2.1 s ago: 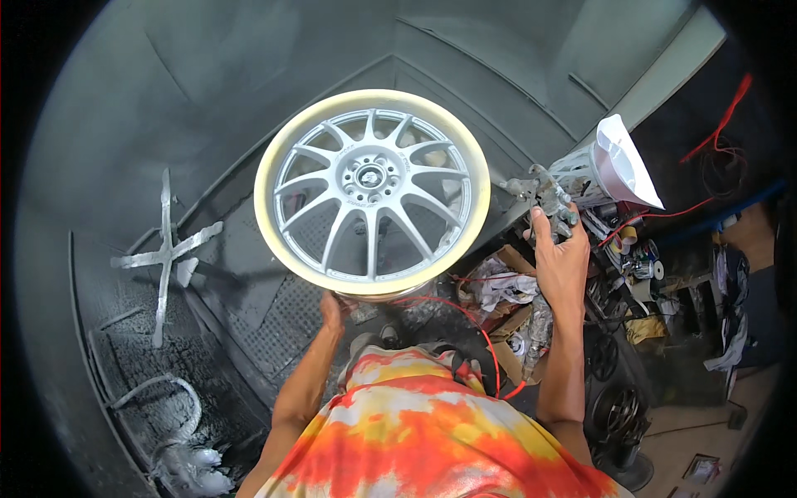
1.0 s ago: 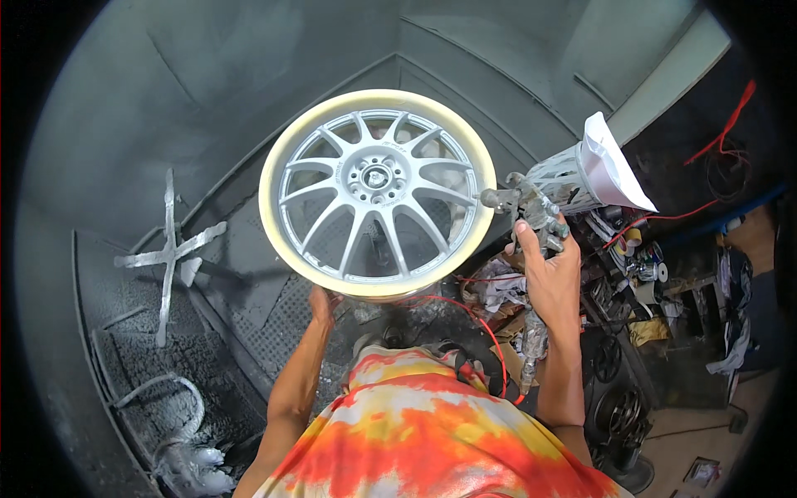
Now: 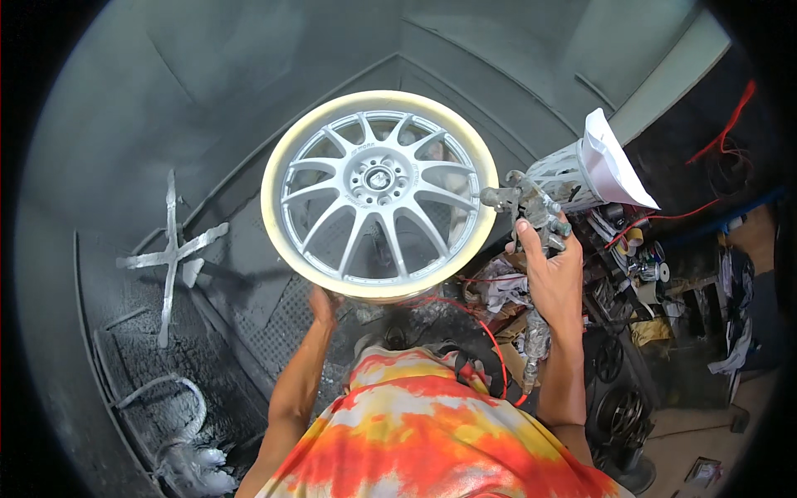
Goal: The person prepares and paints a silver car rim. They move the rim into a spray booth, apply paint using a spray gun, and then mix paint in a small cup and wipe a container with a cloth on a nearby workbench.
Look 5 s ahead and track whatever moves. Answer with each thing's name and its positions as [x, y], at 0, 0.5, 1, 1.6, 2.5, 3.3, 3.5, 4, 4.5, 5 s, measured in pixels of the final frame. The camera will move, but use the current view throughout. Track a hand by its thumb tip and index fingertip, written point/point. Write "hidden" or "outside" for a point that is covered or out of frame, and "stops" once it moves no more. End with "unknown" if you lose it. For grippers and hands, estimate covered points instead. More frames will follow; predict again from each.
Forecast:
paint spray gun with cup: [538, 207] [544, 199] [539, 210] [544, 202] [540, 192] [444, 270] [429, 292] [463, 250] [442, 274] [317, 312]
white paper paint strainer: [614, 162] [622, 161] [615, 156] [609, 145] [612, 144] [512, 179] [490, 193] [547, 160] [518, 171] [304, 235]
left hand: [319, 279]/[332, 280] [336, 290]/[351, 291] [317, 274]/[329, 272] [294, 238]/[300, 237] [342, 304]/[363, 304] [330, 283]/[340, 283] [354, 295]/[369, 293] [347, 301]/[355, 298] [361, 299]/[368, 302] [289, 319]/[298, 316]
right hand: [524, 222]/[522, 215] [528, 211]/[533, 206] [528, 226]/[533, 218] [533, 217]/[538, 206] [528, 209]/[535, 201] [438, 287]/[444, 275] [424, 319]/[426, 301] [456, 279]/[463, 259] [435, 306]/[438, 286] [329, 337]/[321, 309]

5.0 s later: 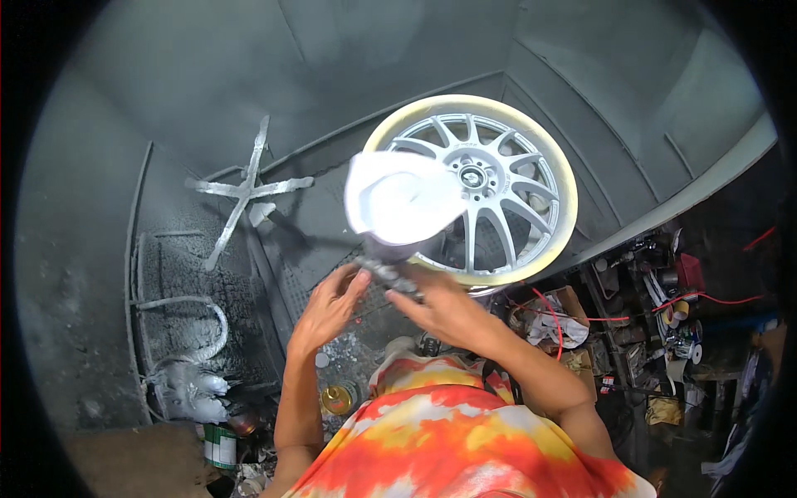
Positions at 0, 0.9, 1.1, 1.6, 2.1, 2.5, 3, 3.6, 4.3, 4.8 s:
paint spray gun with cup: [390, 270] [305, 273] [329, 264] [444, 273] [556, 269] [578, 249] [557, 212] [567, 171] [366, 451] outside
white paper paint strainer: [401, 198] [286, 211] [330, 175] [500, 169] [625, 189] [662, 189] [634, 139] [642, 116] [333, 427] outside
left hand: [358, 271]/[363, 275] [347, 341]/[347, 349] [390, 335]/[389, 330] [438, 331]/[432, 332] [443, 336]/[432, 340] [446, 337]/[435, 339] [456, 333]/[444, 336] [479, 351]/[477, 344] [374, 462]/[374, 437] outside/[381, 495]
right hand: [393, 296]/[394, 269] [311, 300]/[314, 280] [338, 292]/[340, 264] [444, 305]/[446, 269] [543, 300]/[550, 277] [568, 277]/[573, 267] [546, 236]/[553, 228] [559, 193]/[550, 182] [390, 466]/[368, 456] [362, 497]/outside

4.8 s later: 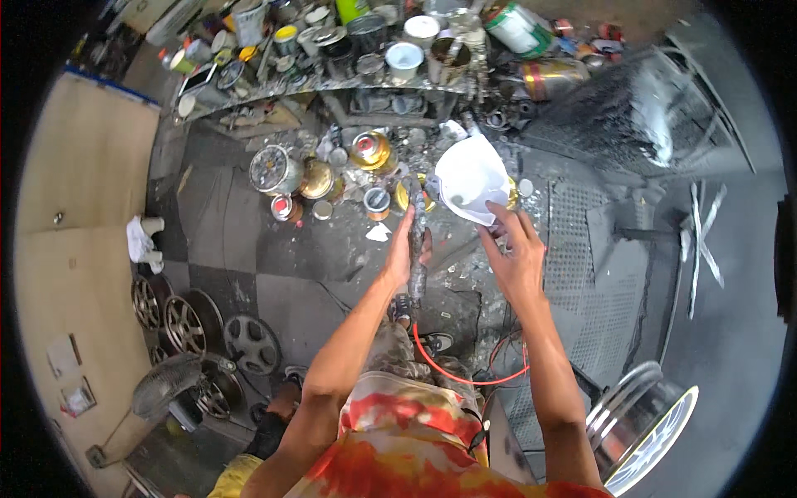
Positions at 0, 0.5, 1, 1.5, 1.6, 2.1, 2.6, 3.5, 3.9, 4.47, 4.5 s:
paint spray gun with cup: [420, 218] [369, 216] [362, 237] [359, 247] [359, 251] [367, 255] [399, 254] [401, 264] stops
white paper paint strainer: [473, 179] [385, 169] [377, 194] stops
large green can with gold lid: [408, 195] [408, 195] [408, 195] [408, 195] [408, 195] [408, 195] [419, 196] [407, 215] stops
left hand: [406, 207]/[424, 225] [356, 214]/[372, 223] [352, 240]/[366, 251] [352, 250]/[365, 257] [352, 255]/[365, 262] [359, 259]/[371, 266] [393, 256]/[400, 268] [393, 268]/[403, 278] stops
right hand: [489, 233]/[497, 212] [407, 198]/[400, 188] [388, 209]/[384, 205] [390, 214]/[386, 209] [391, 213]/[388, 208] [403, 227]/[397, 215] [419, 194]/[419, 171] [414, 218]/[409, 200] [412, 225]/[408, 208] [413, 220]/[410, 201] [414, 217]/[410, 198]

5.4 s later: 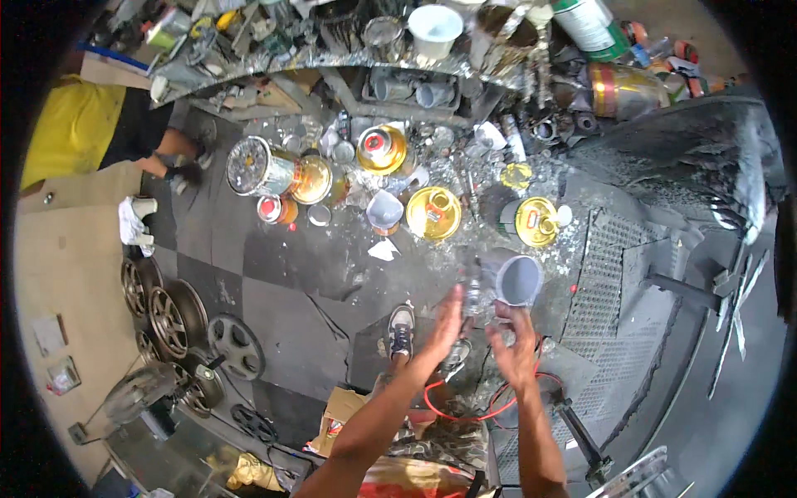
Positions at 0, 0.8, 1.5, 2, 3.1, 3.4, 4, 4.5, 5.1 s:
paint spray gun with cup: [483, 289] [647, 384] [670, 379] [681, 396] [663, 413] [656, 401] [664, 395] [677, 388] [715, 350]
left hand: [451, 287]/[471, 306] [666, 388]/[631, 348] [686, 374]/[658, 342] [692, 412]/[671, 359] [664, 440]/[646, 392] [661, 420]/[635, 378] [666, 417]/[643, 368] [683, 400]/[661, 389] [702, 350]/[678, 338]
right hand: [495, 327]/[503, 307] [628, 394]/[627, 384] [671, 386]/[656, 388] [672, 394]/[668, 384] [649, 417]/[642, 411] [646, 407]/[633, 409] [655, 399]/[644, 397] [664, 386]/[672, 384] [710, 344]/[704, 341]

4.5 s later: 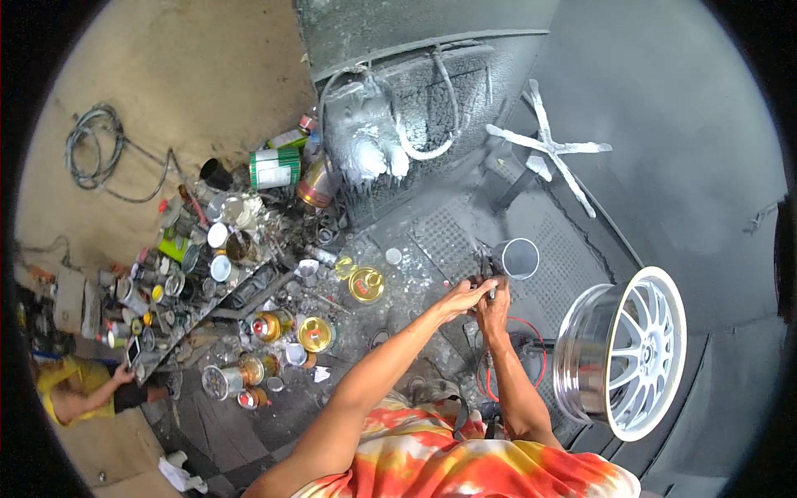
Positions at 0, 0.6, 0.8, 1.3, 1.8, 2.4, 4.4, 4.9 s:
paint spray gun with cup: [494, 274] [475, 232] [464, 222] [476, 228] [478, 222] [474, 201] hidden hidden
left hand: [493, 279]/[491, 286] [445, 255]/[450, 259] [440, 214]/[432, 213] [469, 218]/[444, 237] [475, 210]/[452, 227] [462, 191]/[443, 195] [292, 333]/[288, 337] [307, 389]/[285, 379]
right hand: [480, 286]/[490, 277] [457, 240]/[461, 239] [450, 230]/[452, 230] [460, 230]/[461, 244] [465, 224]/[466, 240] [460, 197]/[457, 210] [414, 473]/[418, 474] [351, 394]/[358, 375]

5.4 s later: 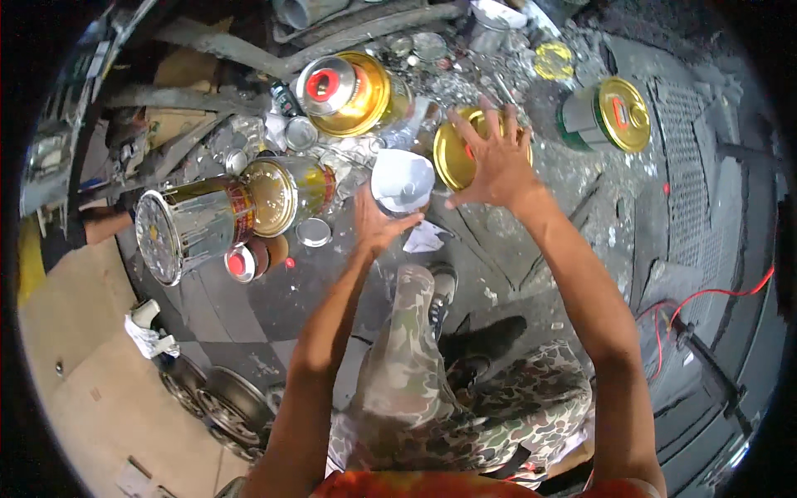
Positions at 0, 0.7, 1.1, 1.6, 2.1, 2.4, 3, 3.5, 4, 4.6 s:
white paper paint strainer: [402, 181] [342, 240] [343, 254] stops
small open orange can: [401, 205] [365, 234] stops
gold can topped with a red-capped tin: [349, 95] [349, 95] [349, 95] [357, 87] [364, 81] [365, 80] [359, 75] [357, 71] [359, 75] [360, 79]
crumpled white rag: [352, 162] [352, 162] [352, 162] [352, 162] [358, 160] [354, 145] [353, 161] [358, 167] [339, 153] [382, 181]
left hand: [419, 218]/[377, 181] [375, 252]/[325, 232] [340, 282]/[292, 260] [390, 121]/[302, 84] [393, 115]/[312, 66] [382, 108]/[325, 52] [366, 101]/[322, 47] [367, 100]/[324, 47] [373, 109]/[322, 53] [373, 115]/[328, 62]
right hand: [457, 196]/[455, 107] [474, 191]/[457, 108] [449, 195]/[440, 107] [415, 237]/[417, 213] [359, 170]/[364, 156] [358, 164]/[361, 164] [376, 204]/[385, 197] [405, 204]/[427, 195] [346, 183]/[349, 170] [411, 220]/[416, 210]

